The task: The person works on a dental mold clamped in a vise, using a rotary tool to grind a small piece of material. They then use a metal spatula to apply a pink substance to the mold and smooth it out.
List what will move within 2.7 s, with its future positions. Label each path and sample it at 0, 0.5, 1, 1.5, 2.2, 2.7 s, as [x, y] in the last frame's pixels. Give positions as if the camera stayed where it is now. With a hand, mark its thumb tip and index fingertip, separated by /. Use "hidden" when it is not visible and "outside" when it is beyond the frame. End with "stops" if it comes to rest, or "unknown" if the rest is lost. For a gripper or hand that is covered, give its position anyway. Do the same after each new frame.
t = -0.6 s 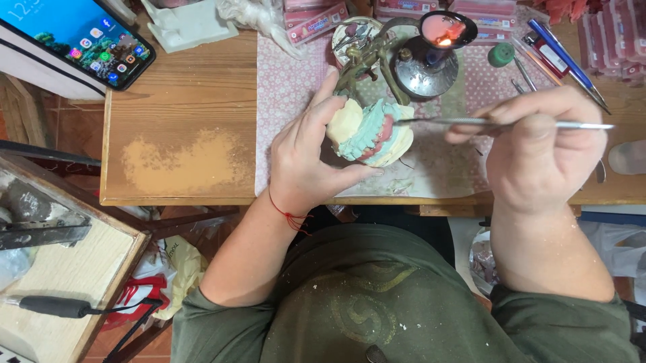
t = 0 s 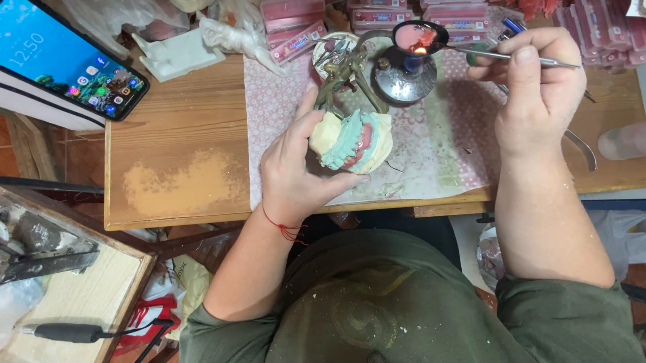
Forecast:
dental mold in metal articulator: [351, 131] [350, 130] [345, 125] [342, 125] [241, 133] [0, 319]
metal wax spatula: [513, 56] [529, 55] [494, 93] [525, 106] [465, 124] [465, 124]
round metal alcohol burner: [406, 77] [406, 77] [408, 83] [406, 101] stops
left hand: [370, 176]/[320, 115] [371, 179]/[321, 115] [365, 174]/[317, 109] [362, 176]/[312, 109] [293, 180]/[205, 121] [121, 309]/outside
right hand: [523, 48]/[507, 48] [537, 31]/[520, 50] [509, 62]/[500, 88] [542, 125]/[524, 106] [450, 153]/[436, 144] [198, 203]/[230, 122]

